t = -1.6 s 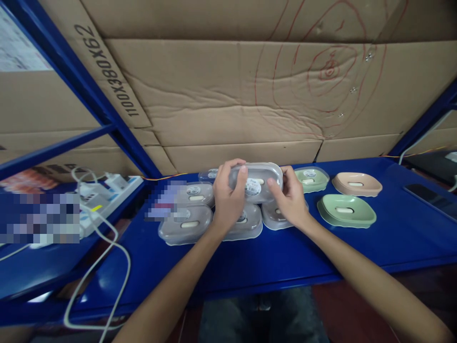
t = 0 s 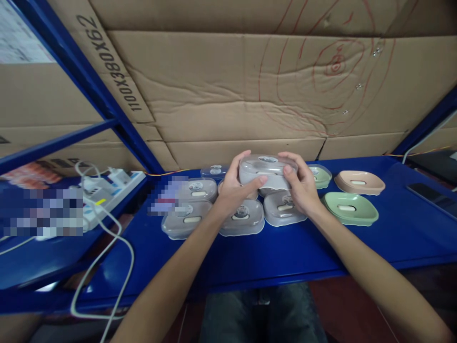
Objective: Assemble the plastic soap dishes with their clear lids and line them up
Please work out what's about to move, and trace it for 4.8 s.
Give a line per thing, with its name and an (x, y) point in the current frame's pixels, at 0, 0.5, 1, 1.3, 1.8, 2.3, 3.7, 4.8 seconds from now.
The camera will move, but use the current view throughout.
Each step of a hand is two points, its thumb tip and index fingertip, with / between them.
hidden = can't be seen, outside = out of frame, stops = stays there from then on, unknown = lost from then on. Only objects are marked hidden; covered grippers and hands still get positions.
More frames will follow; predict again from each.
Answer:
gray soap dish with clear lid: (267, 173) (262, 179) (290, 147) (338, 142) (315, 150) (297, 163) (303, 163) hidden
pink soap dish base: (360, 182) (360, 182) (360, 182) (360, 182) (360, 182) (360, 182) (358, 165) (297, 148)
left hand: (266, 176)/(251, 153) (252, 164)/(255, 164) (258, 167)/(246, 147) (249, 163)/(248, 161) (266, 195)/(269, 190) (266, 198)/(270, 186) (277, 201)/(273, 181) (228, 152)/(218, 153)
right hand: (281, 167)/(279, 156) (272, 176)/(272, 158) (309, 142)/(311, 144) (352, 134)/(357, 135) (328, 142)/(332, 145) (309, 159)/(311, 163) (337, 161)/(353, 154) (295, 152)/(298, 151)

